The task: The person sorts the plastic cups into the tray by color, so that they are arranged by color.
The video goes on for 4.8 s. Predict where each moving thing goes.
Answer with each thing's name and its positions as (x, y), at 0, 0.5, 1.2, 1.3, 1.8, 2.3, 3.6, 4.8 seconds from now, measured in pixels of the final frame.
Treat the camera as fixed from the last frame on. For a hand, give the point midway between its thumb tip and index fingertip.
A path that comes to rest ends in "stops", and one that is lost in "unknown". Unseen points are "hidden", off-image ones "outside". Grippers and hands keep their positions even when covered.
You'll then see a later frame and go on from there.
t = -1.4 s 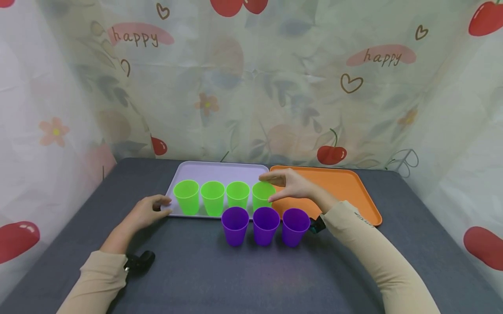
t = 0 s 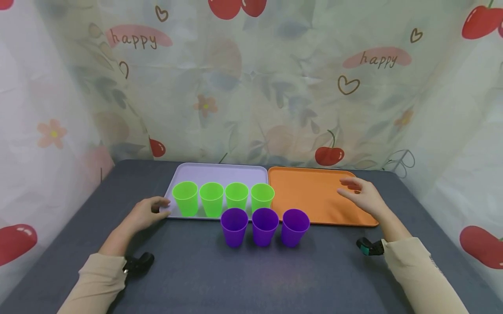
purple plastic cup: (234, 227) (234, 227) (234, 227) (234, 227) (234, 227) (234, 226) (232, 219) (267, 181)
left hand: (174, 206) (175, 206) (186, 183) (198, 188) (236, 213) (241, 218) (238, 211) (269, 180)
right hand: (335, 184) (359, 206) (359, 212) stops

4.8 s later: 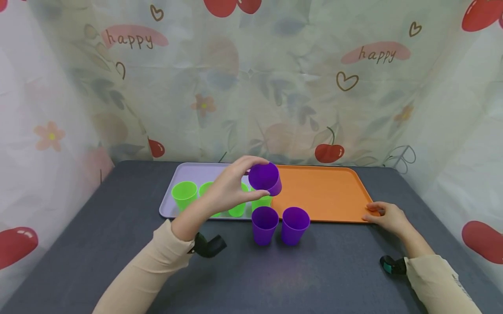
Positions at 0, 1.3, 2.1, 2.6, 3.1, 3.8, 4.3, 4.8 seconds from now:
purple plastic cup: (266, 180) (287, 196) stops
left hand: (268, 179) (290, 191) (289, 189) (280, 186) (267, 201) (265, 214) (268, 218) (268, 217)

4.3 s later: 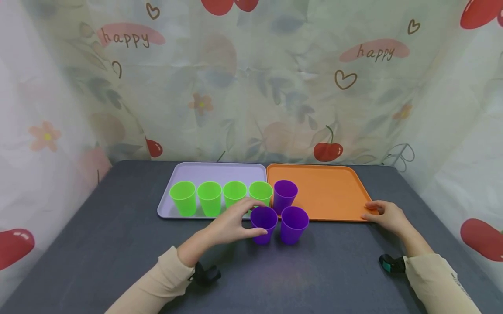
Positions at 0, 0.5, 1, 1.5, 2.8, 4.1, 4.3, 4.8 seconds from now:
purple plastic cup: (263, 225) (263, 225) (264, 223) (263, 219) (275, 191) (311, 184) (313, 188) (312, 195)
left hand: (266, 217) (267, 217) (266, 215) (266, 212) (277, 187) (309, 181) (312, 184) (313, 190)

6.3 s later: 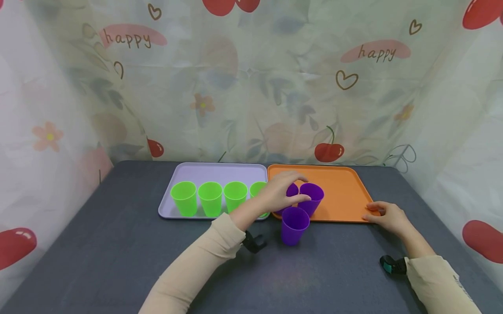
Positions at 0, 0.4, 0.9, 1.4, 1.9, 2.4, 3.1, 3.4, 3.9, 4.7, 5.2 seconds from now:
purple plastic cup: (295, 226) (295, 226) (295, 226) (295, 226) (295, 225) (295, 225) (295, 225) (296, 224) (296, 223) (307, 222) (318, 220)
left hand: (307, 189) (296, 199) (287, 214) (289, 218) (293, 217) (294, 216) (295, 218) (295, 217) (296, 217) (309, 216) (318, 215)

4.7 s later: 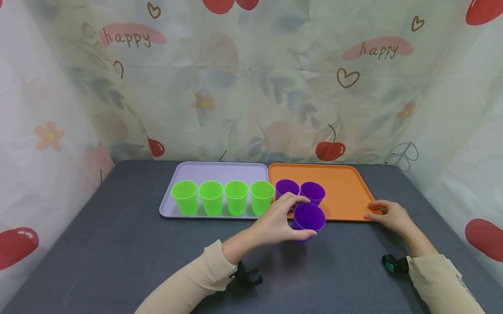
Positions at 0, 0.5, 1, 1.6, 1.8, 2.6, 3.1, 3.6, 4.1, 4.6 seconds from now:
purple plastic cup: (308, 222) (319, 219) (328, 211) (341, 202) (344, 200) (340, 199) (338, 200) stops
left hand: (310, 216) (319, 214) (328, 205) (340, 197) (342, 195) (339, 192) (337, 195) (336, 192) (330, 191) unknown

